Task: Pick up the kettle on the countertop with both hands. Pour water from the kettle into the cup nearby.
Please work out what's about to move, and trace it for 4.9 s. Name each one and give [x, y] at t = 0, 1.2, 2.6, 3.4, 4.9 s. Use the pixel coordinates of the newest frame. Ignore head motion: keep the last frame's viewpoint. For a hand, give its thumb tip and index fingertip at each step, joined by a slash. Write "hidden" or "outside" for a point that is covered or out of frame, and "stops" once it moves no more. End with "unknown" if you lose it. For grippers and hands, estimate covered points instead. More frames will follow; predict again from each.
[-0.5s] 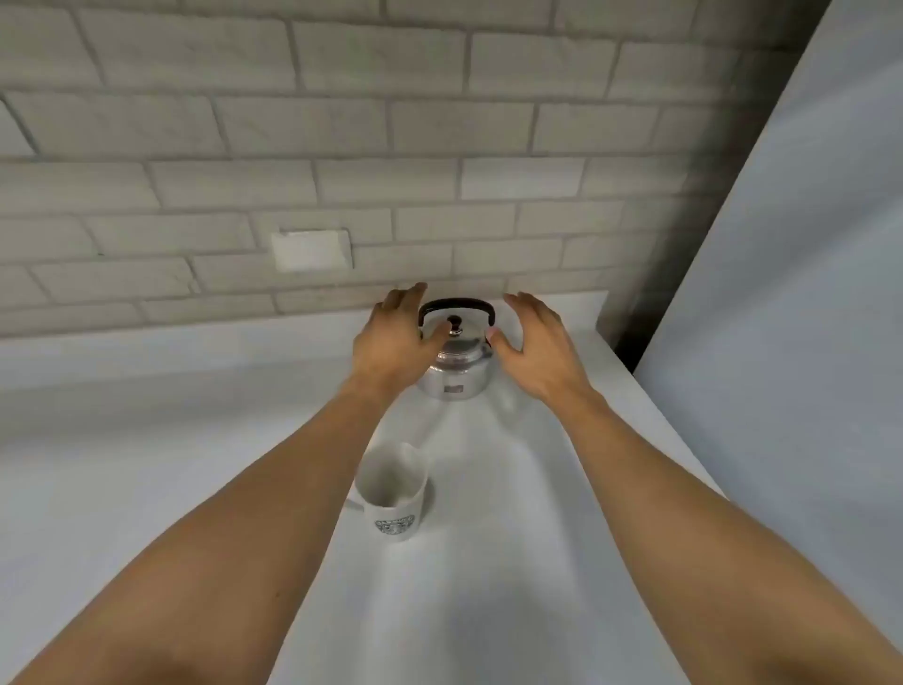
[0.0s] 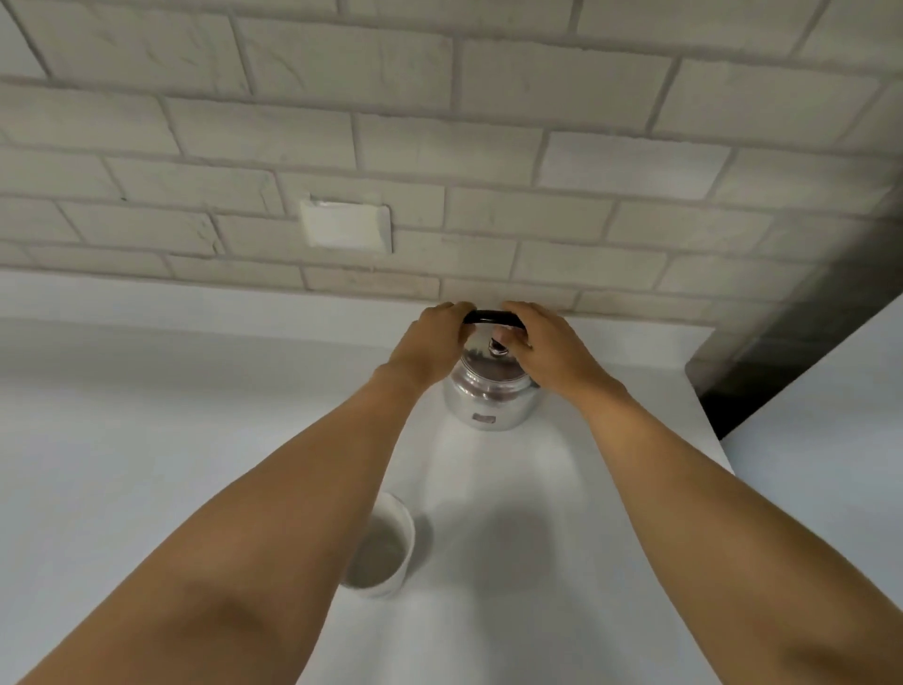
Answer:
silver kettle with black handle: [491, 379] [567, 612] [548, 601] stops
left hand: [466, 322]/[469, 320] [569, 626]/[534, 518] [525, 599]/[479, 499] [522, 594]/[478, 494] [512, 594]/[479, 494]
right hand: [500, 331]/[502, 311] [551, 510]/[552, 475] [374, 524]/[388, 462] [355, 519]/[371, 456] [327, 523]/[348, 456]

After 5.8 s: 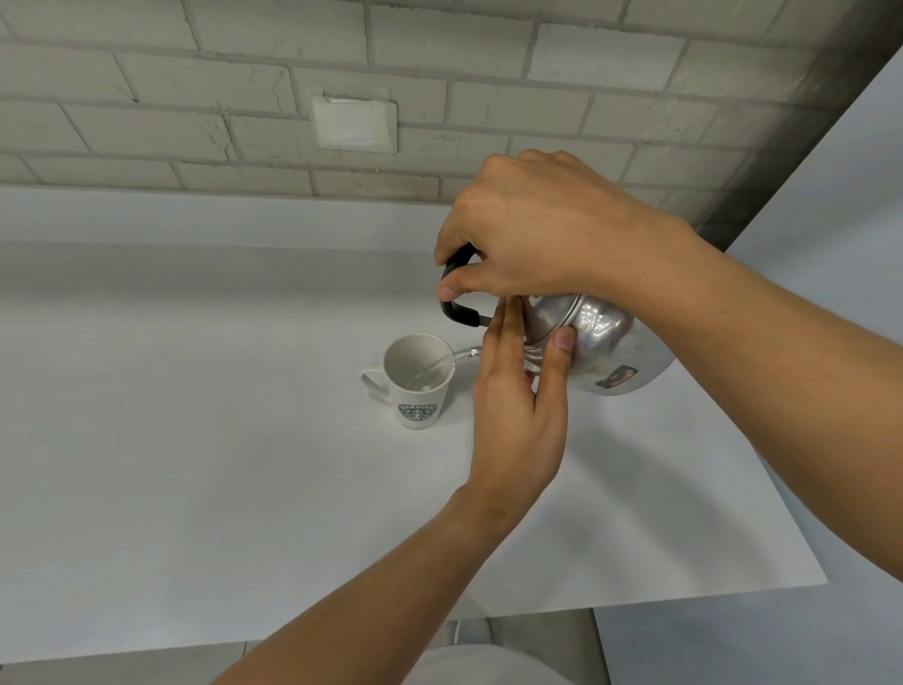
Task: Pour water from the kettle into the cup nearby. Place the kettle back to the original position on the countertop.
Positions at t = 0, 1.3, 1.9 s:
silver kettle with black handle: [581, 326] [564, 323] [511, 248]
left hand: [554, 326]/[520, 279] [515, 252]/[522, 237] [476, 196]/[483, 192]
right hand: [428, 283]/[430, 254] [566, 239]/[565, 224] [557, 214]/[551, 204]

